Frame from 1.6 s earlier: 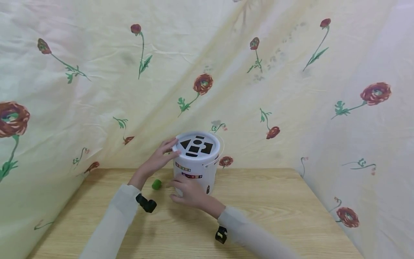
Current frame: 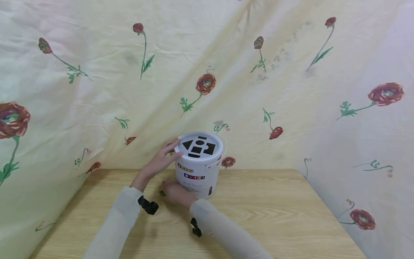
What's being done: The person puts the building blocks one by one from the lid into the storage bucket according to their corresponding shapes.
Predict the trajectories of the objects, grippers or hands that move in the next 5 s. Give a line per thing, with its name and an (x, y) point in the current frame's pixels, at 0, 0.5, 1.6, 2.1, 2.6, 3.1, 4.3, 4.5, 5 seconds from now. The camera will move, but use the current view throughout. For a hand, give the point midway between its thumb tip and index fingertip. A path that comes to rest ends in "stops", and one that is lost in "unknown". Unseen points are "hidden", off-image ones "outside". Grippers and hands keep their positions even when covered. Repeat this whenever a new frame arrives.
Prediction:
green cylinder block: (162, 193) (170, 203) hidden hidden (180, 208) (182, 196) (204, 135) stops
right hand: (167, 194) (178, 206) (187, 210) (186, 210) (186, 209) (188, 196) (211, 136) stops

